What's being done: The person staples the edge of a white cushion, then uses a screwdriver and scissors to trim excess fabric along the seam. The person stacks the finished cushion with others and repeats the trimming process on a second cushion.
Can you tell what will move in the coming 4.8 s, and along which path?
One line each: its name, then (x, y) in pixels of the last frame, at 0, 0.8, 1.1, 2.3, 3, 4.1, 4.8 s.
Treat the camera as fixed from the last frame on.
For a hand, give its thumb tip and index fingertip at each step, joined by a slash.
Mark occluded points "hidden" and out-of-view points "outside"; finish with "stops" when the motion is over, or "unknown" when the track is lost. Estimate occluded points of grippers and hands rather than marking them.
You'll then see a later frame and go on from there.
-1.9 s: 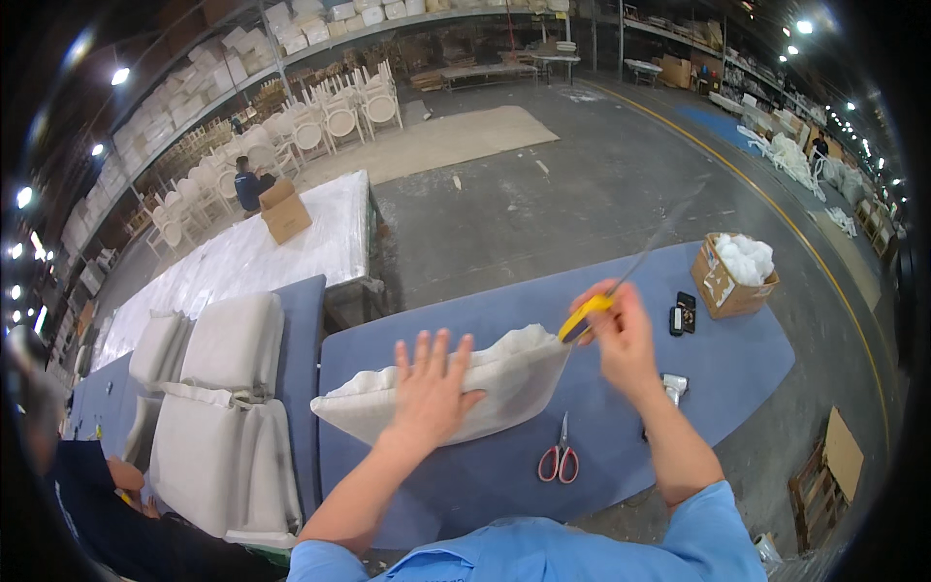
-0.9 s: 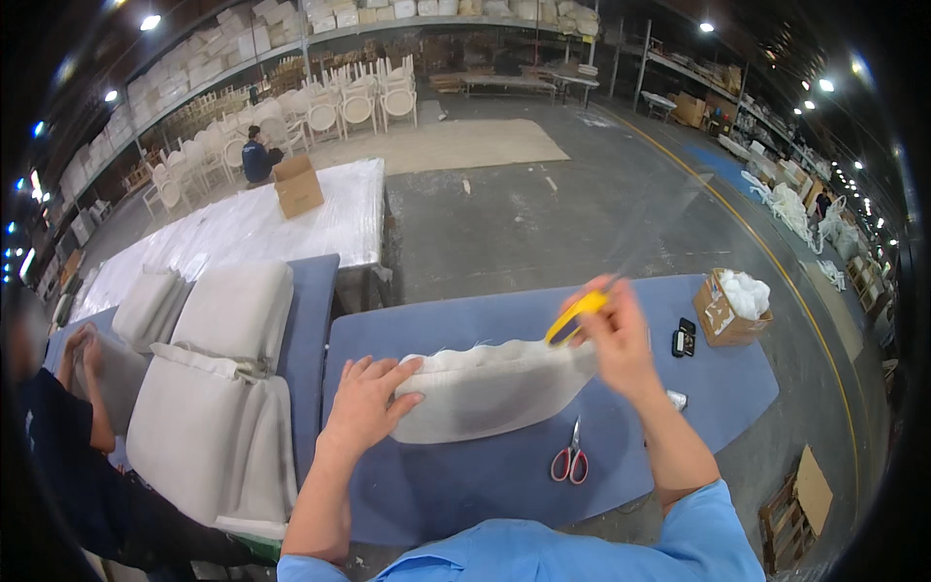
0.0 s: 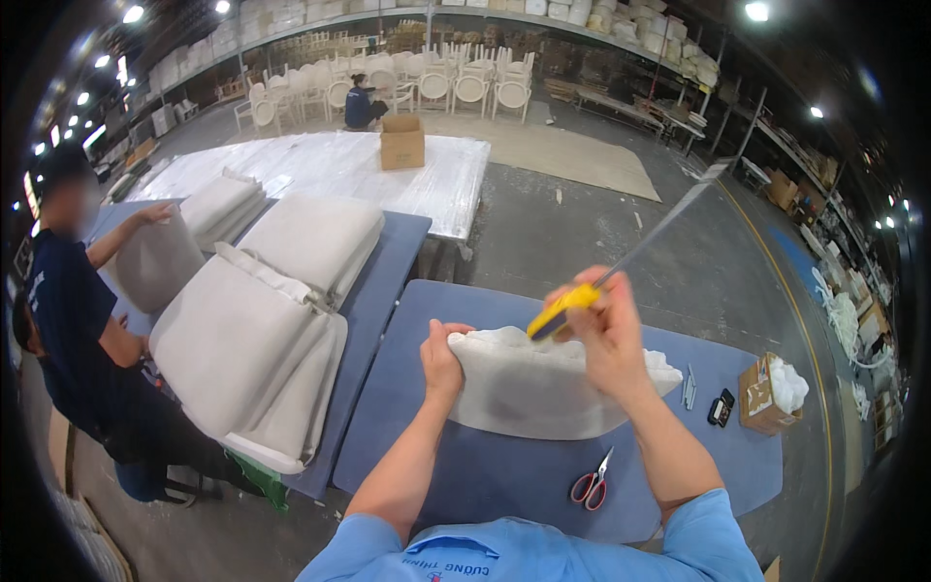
white cushion with ruffled fabric edge: (545, 384) (545, 387) (540, 386) (542, 381) (536, 385) (514, 453) (537, 473)
yellow-handled screwdriver: (589, 292) (500, 284) (545, 290) (576, 291) (575, 300) (658, 467) (662, 463)
left hand: (434, 319)/(473, 332) (434, 321)/(471, 335) (432, 319)/(470, 332) (435, 314)/(470, 328) (423, 315)/(458, 327) (387, 401)/(425, 396) (501, 446)/(508, 410)
right hand: (569, 310)/(577, 283) (491, 303)/(489, 278) (518, 304)/(524, 274) (553, 313)/(563, 285) (558, 325)/(565, 296) (656, 470)/(672, 462) (638, 488)/(625, 474)

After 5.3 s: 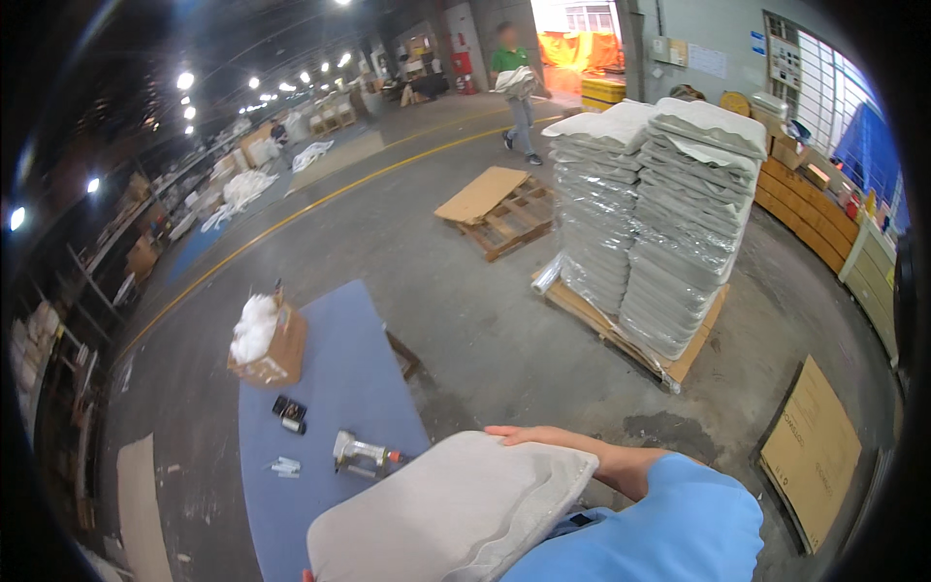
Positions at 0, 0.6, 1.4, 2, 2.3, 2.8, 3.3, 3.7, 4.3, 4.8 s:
white cushion with ruffled fabric edge: (444, 517) (481, 312) (487, 210) (535, 112) (540, 81) (568, 73) (615, 97) (624, 102) (639, 108) hidden
left hand: outside (355, 373)/(347, 358) (419, 219)/(416, 220) (471, 119)/(470, 124) (480, 81)/(481, 78) (558, 35)/(569, 28) (593, 92)/(597, 95) (615, 105)/(620, 110) (622, 104)/(624, 114) (555, 157)/(556, 162)
right hand: (498, 443)/(479, 434) (550, 266)/(537, 258) (531, 211)/(548, 209) (565, 116)/(579, 119) (578, 88)/(594, 86) (556, 100)/(575, 101) (595, 108)/(611, 122) (645, 119)/(659, 132) (555, 127)/(562, 128) (514, 164)/(522, 166)

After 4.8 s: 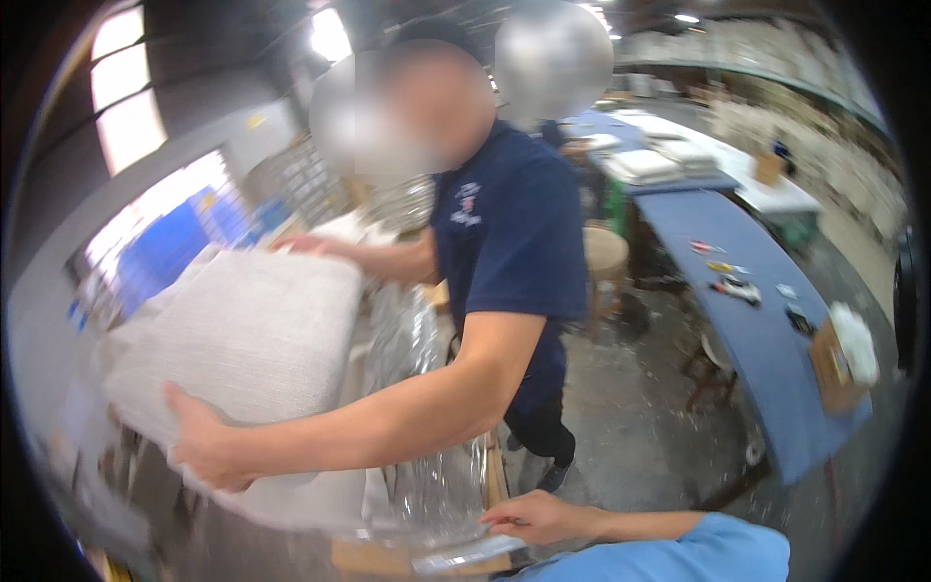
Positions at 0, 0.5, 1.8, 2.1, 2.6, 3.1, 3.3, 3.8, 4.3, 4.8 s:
left hand: (348, 579)/(352, 580) outside (625, 421)/(622, 430) (600, 370)/(597, 380) (602, 290)/(598, 299) (610, 269)/(608, 276) (623, 245)/(621, 251) (667, 205)/(668, 201) stops
right hand: (498, 533)/(484, 523) (665, 525)/(655, 519) (725, 358)/(719, 357) (683, 332)/(675, 335) (673, 267)/(673, 267) (701, 256)/(708, 256) (699, 259)/(707, 258) (705, 258)/(710, 261) (708, 251)/(710, 254) (712, 249)/(717, 249)

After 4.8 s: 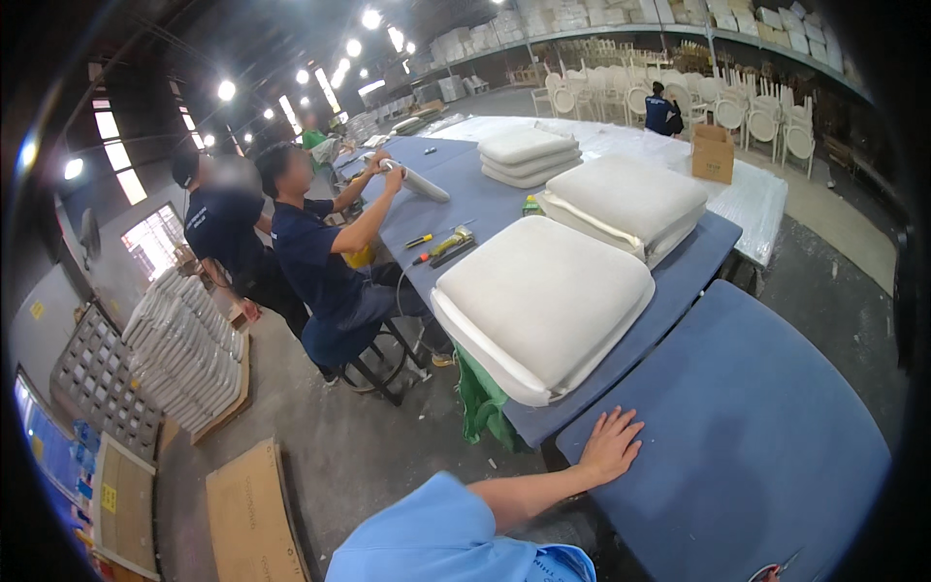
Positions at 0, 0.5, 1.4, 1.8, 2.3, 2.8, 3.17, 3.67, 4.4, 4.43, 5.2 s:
white cushion with flat fabric flap: (541, 301) (541, 301) (548, 296) (549, 288) (564, 302) (550, 305) (580, 410) (721, 482) (712, 506) (713, 507) (709, 500)
left hand: (638, 441)/(642, 419) (513, 426)/(524, 428) (526, 346)/(537, 368) (566, 322)/(581, 347) (460, 293)/(468, 294) (467, 270)/(457, 287) (454, 404)/(469, 408) (612, 406)/(617, 416) (599, 470)/(606, 461) (600, 470)/(607, 461) (582, 485)/(593, 481)

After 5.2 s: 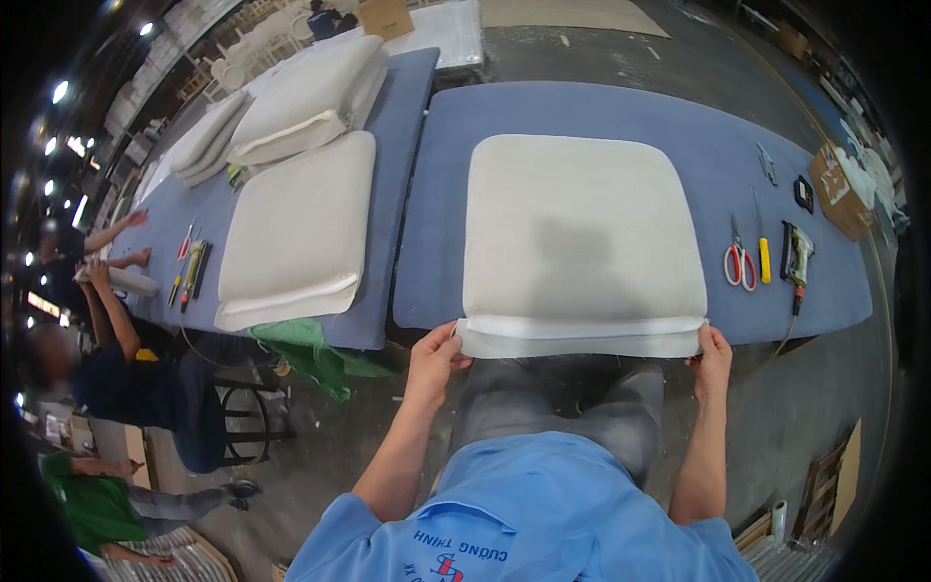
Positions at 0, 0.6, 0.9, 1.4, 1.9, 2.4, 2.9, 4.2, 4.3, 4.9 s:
red and white scissors: (738, 256) (738, 256) (738, 256) (739, 256) (678, 301) (556, 355) (543, 353) (539, 349) (542, 350) (558, 390)
white cushion with flat fabric flap: (582, 240) (586, 241) (580, 247) (576, 245) (563, 243) (550, 245) (544, 250) (545, 247) (550, 247) (565, 245)
left hand: (460, 336)/(466, 324) (454, 319)/(458, 318) (455, 318)/(455, 316) (467, 336)/(477, 332) (480, 340)/(473, 342) (482, 339)/(478, 333) (481, 334)/(475, 334) (478, 333)/(477, 331) (479, 332)/(479, 332) (472, 350)/(469, 341)
right hand: (703, 322)/(692, 327) (697, 328)/(690, 336) (722, 304)/(717, 312) (741, 267)/(755, 245) (668, 321)/(660, 291) (557, 370)/(554, 363) (540, 358)/(542, 363) (536, 363)/(543, 361) (539, 363)/(544, 361) (558, 397)/(551, 399)

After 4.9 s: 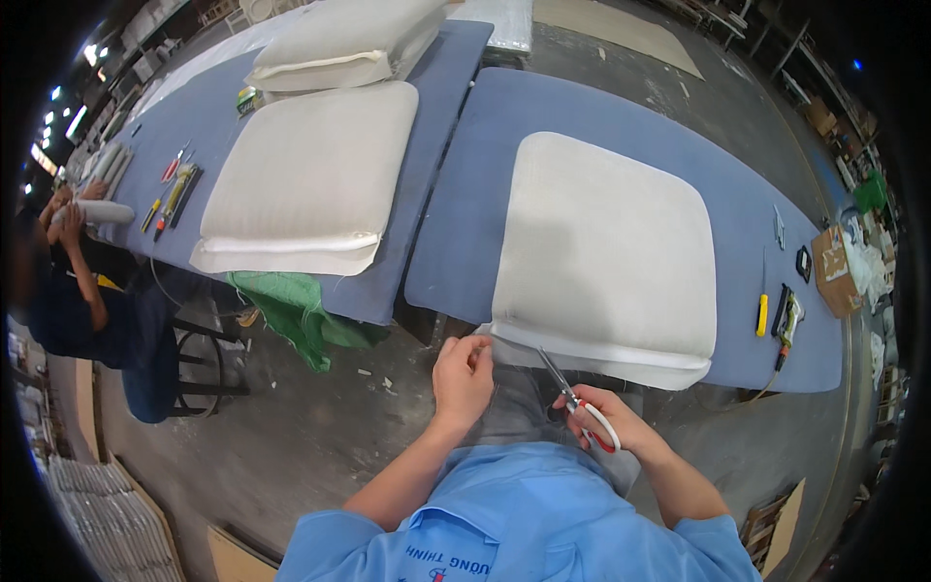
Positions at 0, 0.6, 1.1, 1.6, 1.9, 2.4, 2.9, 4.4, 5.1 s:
red and white scissors: (575, 403) (552, 400) (555, 400) (540, 394) (537, 386) (537, 379) (535, 376) (507, 433) (482, 402)
white cushion with flat fabric flap: (605, 258) (614, 262) (613, 261) (615, 262) (618, 262) (617, 261) (615, 260) (617, 271) (617, 273)
left hand: (485, 344)/(482, 334) (490, 325)/(482, 334) (499, 335)/(495, 342) (490, 326)/(486, 337) (493, 326)/(493, 336) (488, 329)/(488, 338) (480, 332)/(481, 338) (477, 339)/(467, 354) (476, 343)/(467, 357)
right hand: (570, 410)/(559, 410) (543, 401)/(530, 408) (546, 403)/(531, 409) (530, 397)/(516, 404) (523, 387)/(510, 396) (522, 381)/(513, 390) (522, 378)/(519, 393) (521, 405)/(480, 434) (479, 383)/(453, 400)

